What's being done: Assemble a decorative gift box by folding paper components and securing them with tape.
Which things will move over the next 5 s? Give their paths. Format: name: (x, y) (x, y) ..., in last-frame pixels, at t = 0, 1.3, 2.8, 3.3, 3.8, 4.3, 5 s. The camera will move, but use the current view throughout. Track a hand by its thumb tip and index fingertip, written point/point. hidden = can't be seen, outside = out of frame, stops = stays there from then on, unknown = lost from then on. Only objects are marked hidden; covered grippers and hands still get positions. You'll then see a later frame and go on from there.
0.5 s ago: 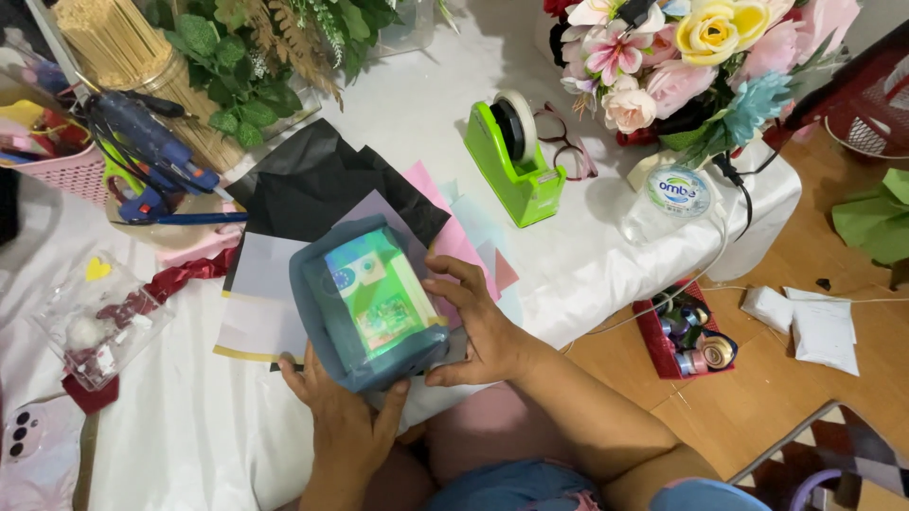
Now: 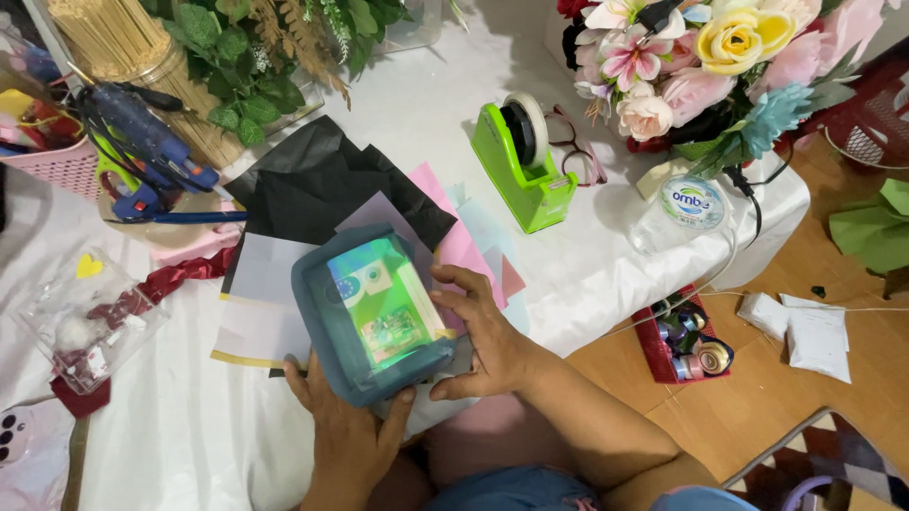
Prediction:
blue paper gift box with green pack inside: (372, 315) (388, 322) (378, 321) (381, 324) (382, 308) (369, 275) (366, 290)
left hand: (407, 390)/(363, 348) (410, 396)/(334, 349) unknown
right hand: (433, 397)/(434, 293) (427, 397)/(431, 302) (427, 397)/(432, 297) (431, 397)/(438, 300) (462, 383)/(493, 289) (439, 347)/(430, 269) (430, 360)/(423, 279)

